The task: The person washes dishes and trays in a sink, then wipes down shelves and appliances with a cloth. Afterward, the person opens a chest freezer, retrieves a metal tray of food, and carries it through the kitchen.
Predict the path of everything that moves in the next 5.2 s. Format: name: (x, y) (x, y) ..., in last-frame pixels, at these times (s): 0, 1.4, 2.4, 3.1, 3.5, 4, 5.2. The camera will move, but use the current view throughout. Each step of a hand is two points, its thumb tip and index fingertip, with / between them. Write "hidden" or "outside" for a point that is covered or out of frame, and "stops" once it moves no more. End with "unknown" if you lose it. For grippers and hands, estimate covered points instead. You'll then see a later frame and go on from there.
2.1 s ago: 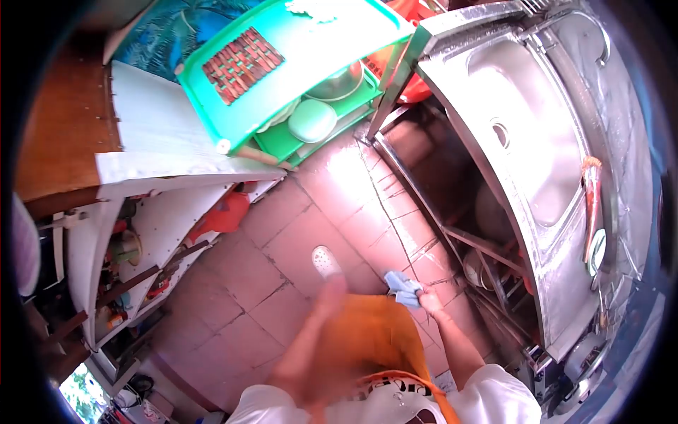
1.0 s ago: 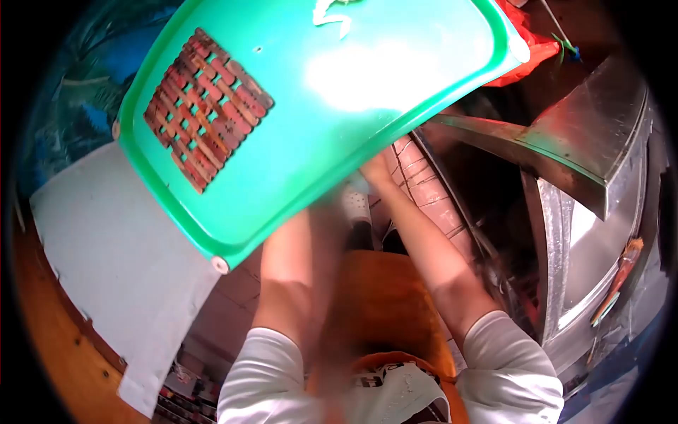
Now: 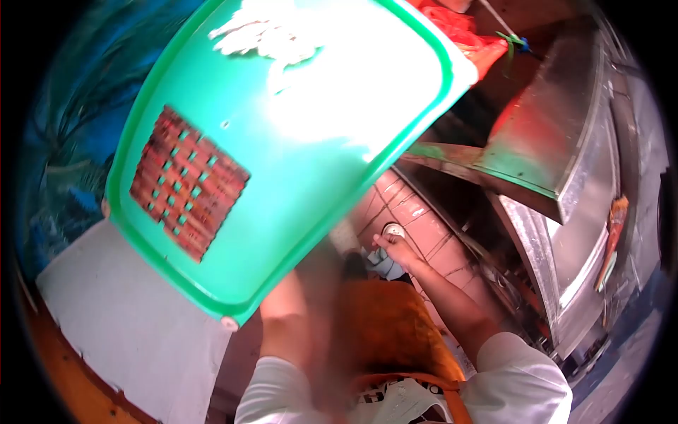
blue-grey cloth: (383, 263) (446, 353) (609, 153) (564, 165) (546, 154) hidden hidden
white two-handled bowl: hidden (342, 265) (593, 347) (626, 262) (635, 237) (564, 195) (576, 189)
left hand: (244, 200)/(247, 194) (326, 298)/(324, 283) (600, 343)/(608, 292) (630, 258)/(622, 243) (642, 246)/(636, 226) (618, 223)/(620, 220) (587, 176)/(581, 171)
right hand: (375, 236)/(373, 245) (446, 350)/(437, 351) (625, 122)/(618, 100) (585, 152)/(581, 152) (564, 160)/(552, 136) (576, 204)/(574, 200) (585, 218)/(581, 208)

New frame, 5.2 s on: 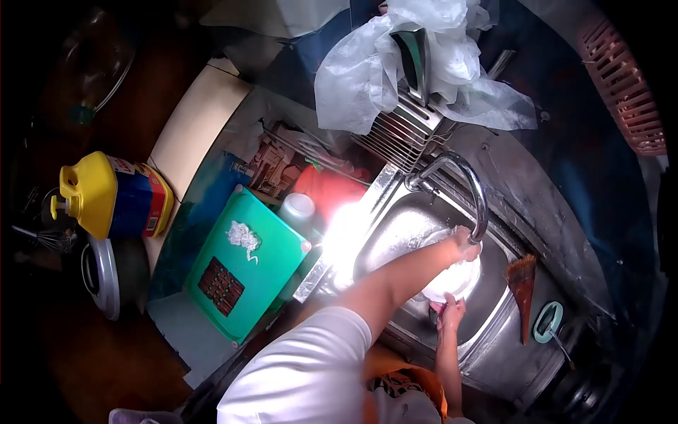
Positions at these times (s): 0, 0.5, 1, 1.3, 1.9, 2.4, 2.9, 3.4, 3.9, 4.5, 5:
white two-handled bowl: (450, 271) (441, 266) (436, 274) (435, 261) (480, 301) (505, 344) (522, 343) (538, 357) (527, 383) stops
curved chrome faucet: (462, 167) (466, 183) stops
left hand: (470, 255)/(465, 253) (414, 259)/(412, 246) (407, 271)/(417, 249) (406, 253)/(414, 232) (418, 179)/(431, 188) (418, 172)/(433, 186) (417, 213)/(423, 218) (403, 224)/(411, 227) (403, 251)/(407, 237) (375, 247)/(384, 239) (381, 243)/(385, 237)
right hand: (447, 293)/(453, 285) (445, 294)/(450, 285) (429, 291)/(427, 287) (427, 278)/(427, 272) (486, 304)/(496, 293) (513, 334)/(525, 327) (527, 345)/(540, 340) (521, 373)/(526, 373) (509, 385)/(512, 377) (461, 316)/(460, 313) (421, 310)/(442, 294)

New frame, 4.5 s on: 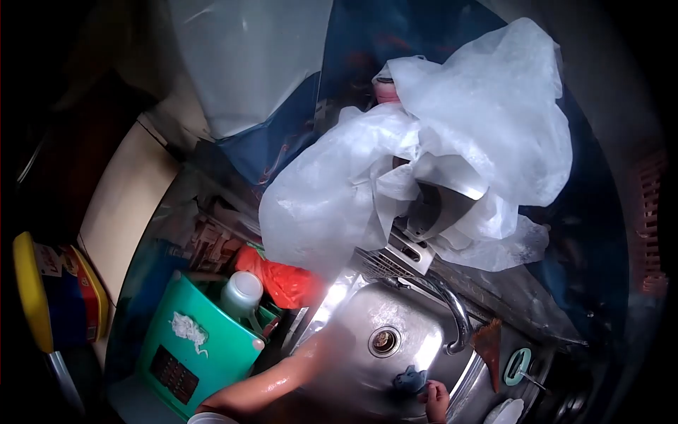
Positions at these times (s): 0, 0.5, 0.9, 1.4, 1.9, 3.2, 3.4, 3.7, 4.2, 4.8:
blue-grey cloth: (410, 379) (410, 378) (400, 380) (366, 375) (368, 376) (381, 347) (393, 343) (394, 336) (406, 331) (414, 345)
left hand: (337, 351)/(346, 340) (344, 350)/(347, 342) (341, 351)/(346, 343) (294, 290)/(292, 291) (261, 296)/(255, 274) (332, 338)/(316, 333) (408, 323)/(417, 303) (400, 321)/(401, 299) (405, 319)/(406, 322) (411, 327)/(409, 316)
right hand: (430, 386)/(428, 383) (387, 383)/(406, 365) (403, 379)/(401, 374) (366, 356)/(378, 367) (366, 353)/(376, 367) (390, 349)/(390, 344) (402, 334)/(401, 331) (397, 328)/(405, 322) (427, 332)/(418, 325) (440, 338)/(422, 334)

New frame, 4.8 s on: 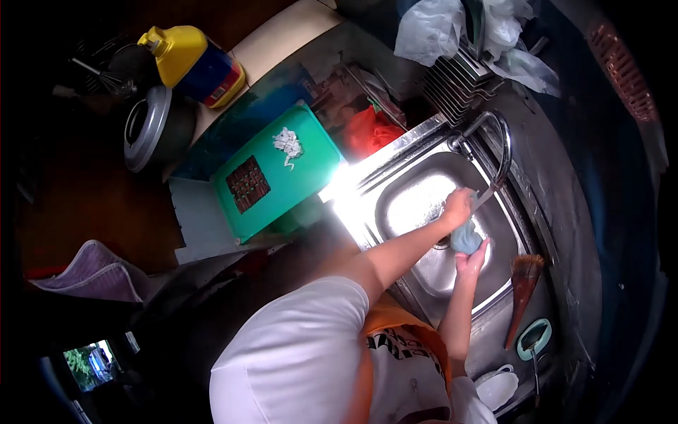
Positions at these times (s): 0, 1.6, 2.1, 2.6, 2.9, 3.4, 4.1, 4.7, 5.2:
blue-grey cloth: (465, 233) (468, 212) (470, 214) (478, 211) (483, 209) (494, 205) (467, 229) (467, 221) (494, 207)
curved chrome faucet: (498, 124) (498, 124) (498, 124) (494, 147) (504, 148) stops
left hand: (470, 199)/(472, 191) (463, 192)/(474, 198) (469, 200)/(472, 212) (466, 208)/(467, 208) (457, 203)/(449, 213) (506, 199)/(502, 205) (478, 230)/(481, 225) (474, 221)/(470, 217) (482, 219)/(479, 216)
right hand: (488, 239)/(475, 229) (464, 198)/(475, 200) (472, 203)/(469, 211) (482, 173)/(478, 174) (483, 151)/(469, 150) (483, 210)/(471, 204) (455, 227)/(454, 231) (460, 226)/(460, 228) (494, 218)/(495, 220)

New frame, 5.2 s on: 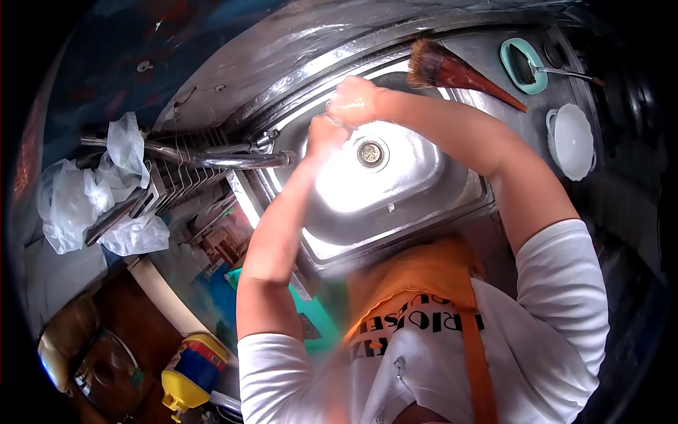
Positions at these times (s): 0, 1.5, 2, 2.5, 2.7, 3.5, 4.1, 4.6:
blue-grey cloth: (335, 111) (514, 324) (474, 404) (483, 388) (472, 400) (367, 423) (350, 410) (345, 411)
left hand: (348, 129)/(346, 131) (535, 300)/(524, 305) (473, 421)/(474, 418) (481, 389)/(482, 389) (479, 403)/(476, 402) (454, 400)/(446, 401) (460, 395)/(456, 393) (432, 402)/(428, 399)
right hand: (348, 116)/(351, 113) (533, 310)/(521, 303) (496, 381)/(499, 377) (480, 393)/(483, 386) (462, 404)/(469, 397) outside (353, 419)/(340, 418) (353, 420)/(340, 420)

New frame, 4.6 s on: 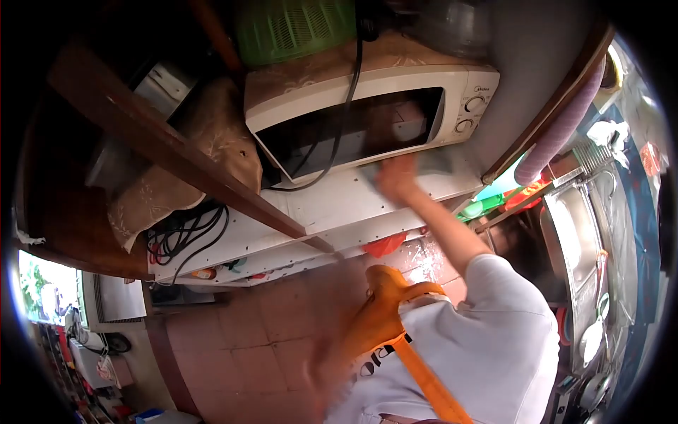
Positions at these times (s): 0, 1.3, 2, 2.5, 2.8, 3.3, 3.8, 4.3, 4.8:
blue-grey cloth: (413, 167) (254, 226) (243, 217) (250, 216) (197, 255) (173, 264) (181, 262) (230, 239) (271, 256)
coiled black power cord: (191, 233) (191, 233) (188, 233) (190, 235) (194, 228) (195, 227) (195, 228) (190, 239) (209, 226)
left hand: (332, 327)/(329, 319) (184, 268)/(173, 247) (173, 246)/(173, 237) (174, 244)/(175, 240) (164, 235)/(168, 228) (166, 244)/(167, 232) (173, 248)/(171, 238) (178, 259)/(166, 243) (236, 296)/(231, 291)
right hand: (379, 173)/(385, 152) (286, 257)/(286, 253) (240, 227)/(239, 209) (250, 228)/(251, 211) (192, 274)/(192, 258) (175, 276)/(176, 263) (189, 286)/(178, 266) (240, 261)/(235, 256) (272, 269)/(274, 258)

